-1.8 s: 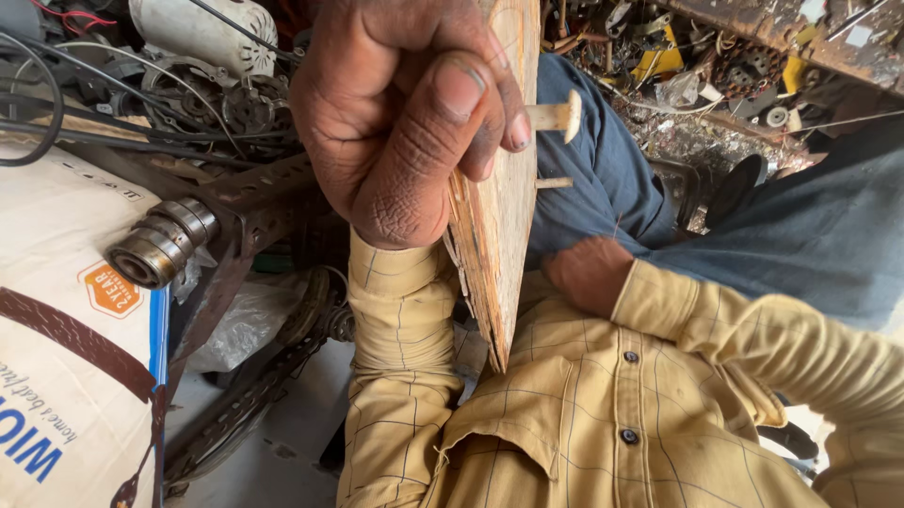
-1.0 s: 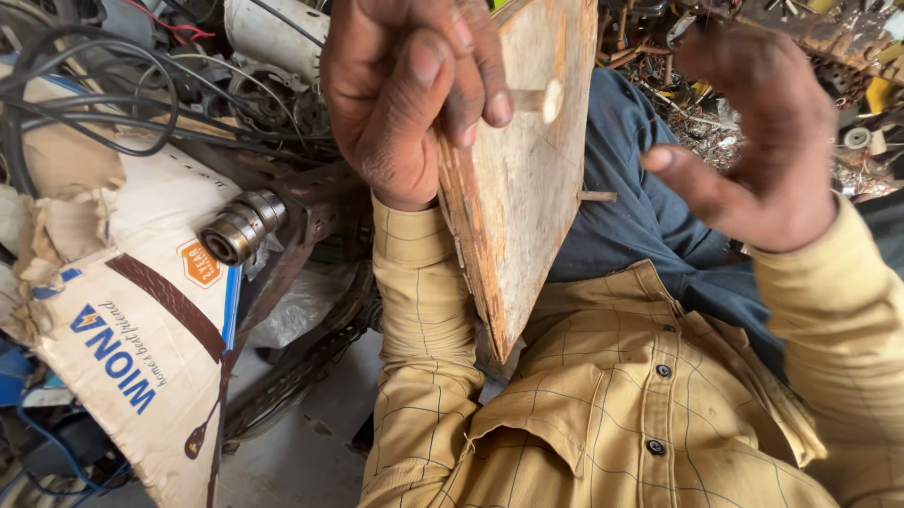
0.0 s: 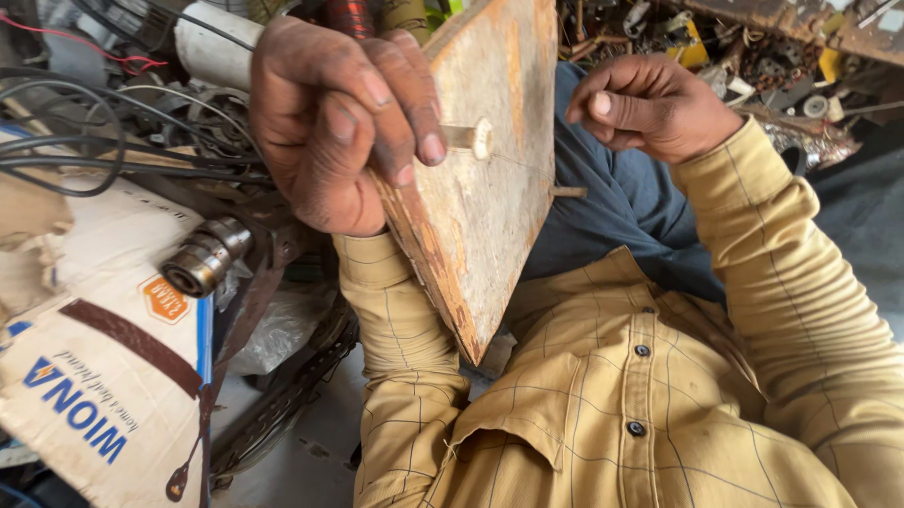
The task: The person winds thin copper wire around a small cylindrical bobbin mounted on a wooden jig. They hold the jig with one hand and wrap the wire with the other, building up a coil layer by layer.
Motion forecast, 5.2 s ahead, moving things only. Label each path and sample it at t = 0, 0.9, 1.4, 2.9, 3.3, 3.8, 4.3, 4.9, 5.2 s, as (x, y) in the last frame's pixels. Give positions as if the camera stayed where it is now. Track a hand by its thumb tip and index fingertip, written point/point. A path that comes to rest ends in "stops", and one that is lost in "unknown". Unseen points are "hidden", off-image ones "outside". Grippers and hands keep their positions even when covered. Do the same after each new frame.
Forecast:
wooden winding board with two pegs: (477, 169) (462, 181) (465, 216) (481, 211) (473, 181) (496, 100) (477, 84) (491, 80) (487, 73)
left hand: (335, 113)/(362, 86) (357, 89)/(390, 55) (415, 89)/(445, 84) (362, 335)/(371, 318) (350, 344)/(375, 311) (360, 263)/(384, 243) (347, 219)/(343, 211) (340, 212)/(365, 209) (349, 209)/(371, 206)
right hand: (600, 108)/(580, 120) (555, 246)/(560, 240) (533, 128)/(526, 125) (589, 136)/(586, 130) (585, 70)/(592, 50) (551, 98)/(542, 93) (569, 68)/(578, 71) (570, 68)/(566, 67) (552, 90)/(541, 93)

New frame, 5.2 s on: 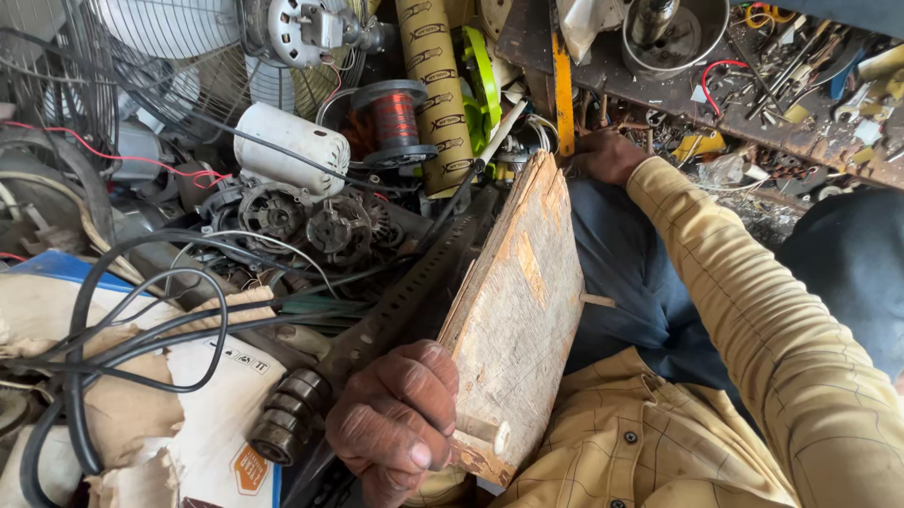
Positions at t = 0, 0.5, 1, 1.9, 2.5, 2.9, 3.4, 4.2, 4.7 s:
wooden winding board with two pegs: (517, 317) (505, 327) (493, 344) (505, 417) (495, 415) (505, 400) (497, 392) (477, 456) (458, 432)
thin copper wire: hidden hidden hidden (527, 321) (518, 307) (522, 274) (520, 232) (542, 227) (560, 223)
left hand: (408, 474)/(422, 449) (394, 491)/(416, 461) (387, 483)/(412, 452) (396, 449)/(414, 410) (371, 452)/(386, 417) (366, 428)/(379, 396) (359, 383)/(384, 360) (412, 405)/(434, 376) (383, 386)/(411, 364)
right hand: (570, 161)/(560, 160) (570, 172)/(564, 167) (601, 164)/(597, 147) (573, 270)/(572, 229) (538, 264)/(532, 237) (594, 242)/(594, 237) (613, 237)/(618, 233) (541, 254)/(536, 246) (608, 334)/(597, 325)

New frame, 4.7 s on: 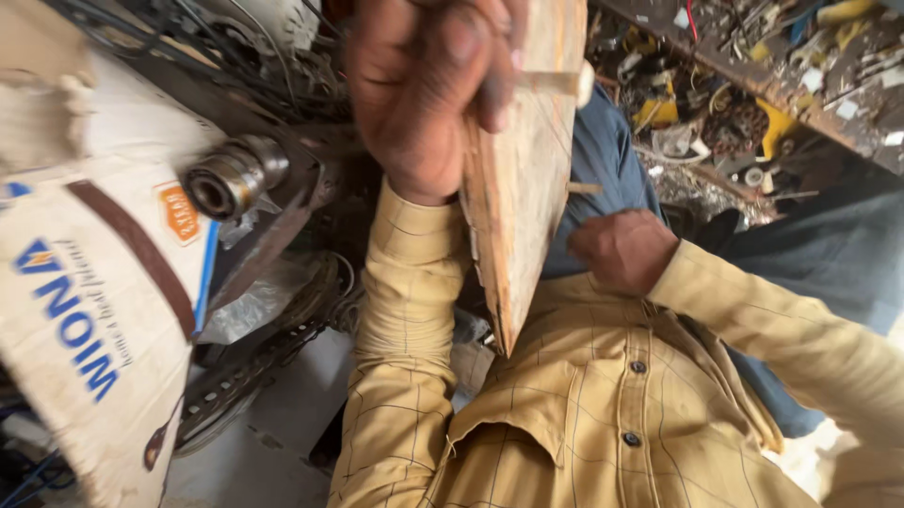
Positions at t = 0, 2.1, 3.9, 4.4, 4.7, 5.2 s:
wooden winding board with two pegs: (523, 148) (518, 155) (527, 207) (498, 169) (500, 178) (511, 160)
thin copper wire: (559, 134) (534, 153) hidden hidden (552, 161) hidden
left hand: (455, 25)/(490, 22) (416, 62)/(445, 50) (488, 119)/(524, 97) (437, 85)/(485, 76) (409, 86)/(453, 94) (465, 70)/(504, 61)
right hand: (590, 259)/(580, 250) (586, 200)/(587, 195) (602, 136)/(606, 137) (616, 181)/(617, 188) (604, 177)/(615, 179) (588, 218)/(581, 218)

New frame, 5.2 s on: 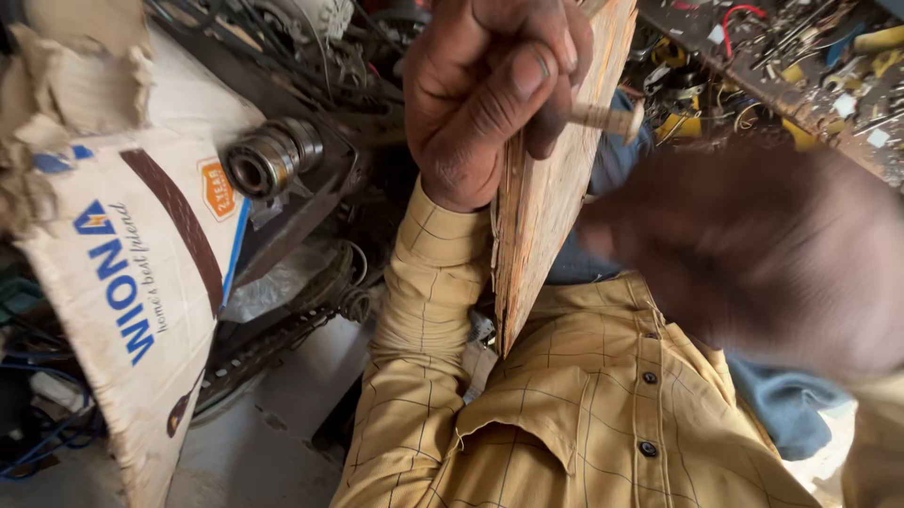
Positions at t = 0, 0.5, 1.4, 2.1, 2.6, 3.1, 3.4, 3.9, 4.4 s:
wooden winding board with two pegs: (554, 162) (517, 167) (553, 181) (547, 173) (544, 158) (549, 182) (553, 171) (561, 164) (558, 166)
thin copper wire: hidden hidden hidden hidden (562, 163) (557, 170) (554, 174) (546, 171) (545, 178)
left hand: (519, 68)/(556, 63) (445, 84)/(490, 112) (535, 103)/(567, 98) (515, 86)/(551, 74) (469, 57)/(505, 53) (486, 86)/(524, 76) (470, 73)/(502, 56) (473, 77)/(507, 61) (477, 81)/(512, 66)
right hand: (614, 230)/(606, 230) (618, 141)/(617, 151) (617, 146)/(618, 152) (661, 200)/(635, 206) (585, 273)/(584, 264) (600, 188)/(605, 187) (613, 227)/(609, 246) (614, 211)/(627, 207) (595, 260)/(600, 258)

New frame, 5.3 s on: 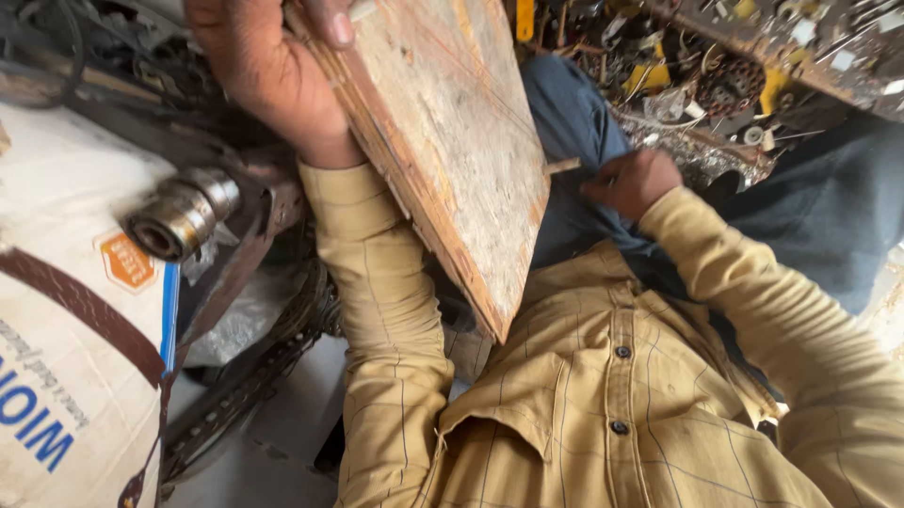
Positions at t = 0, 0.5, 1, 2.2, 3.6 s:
wooden winding board with two pegs: (445, 120) (488, 87) (572, 118) (542, 124) (529, 107)
right hand: (587, 190)/(598, 184) (595, 192)/(610, 188) (620, 274)/(616, 263) unknown

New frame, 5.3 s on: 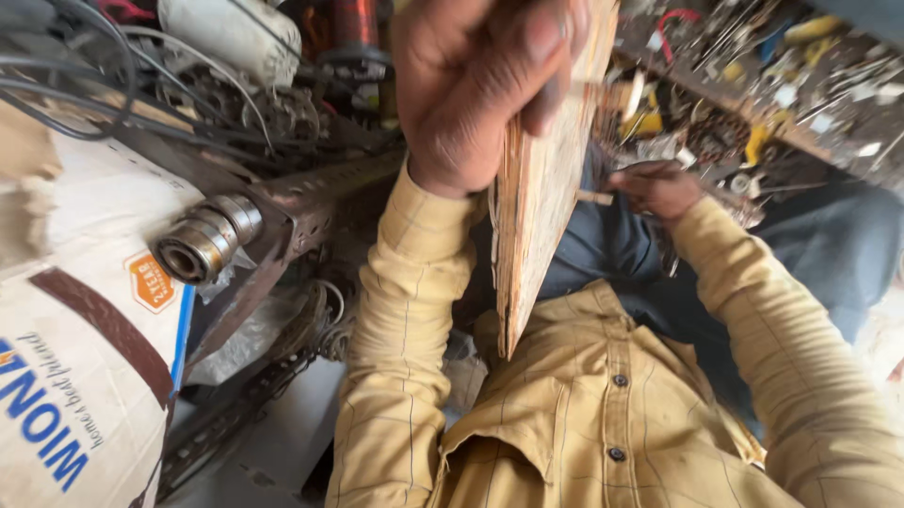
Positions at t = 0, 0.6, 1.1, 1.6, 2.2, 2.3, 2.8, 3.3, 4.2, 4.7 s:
wooden winding board with two pegs: (547, 169) (571, 168) (559, 152) (594, 147) (624, 136) (626, 143) (639, 142) (650, 146) (605, 143) (587, 144)
thin copper wire: hidden (565, 158) (538, 152) (501, 195) (523, 213) (530, 214) (537, 205) (563, 196) (482, 213) (459, 224)
left hand: (548, 22)/(569, 48) (517, 29)/(543, 26) (461, 12)/(484, 8) (421, 103)/(459, 98) (439, 204)/(463, 169) (449, 205)/(476, 173) (463, 194)/(493, 160) (493, 185)/(522, 162) (446, 188)/(456, 118) (455, 251)/(461, 157)
right hand: (622, 176)/(624, 175) (728, 123)/(713, 133) (684, 176)/(666, 187) (640, 159)/(642, 167) (645, 106)/(656, 71) (635, 108)/(655, 61) (613, 100)/(622, 84) (622, 70)/(613, 71) (741, 188)/(737, 175) (595, 254)/(600, 245)

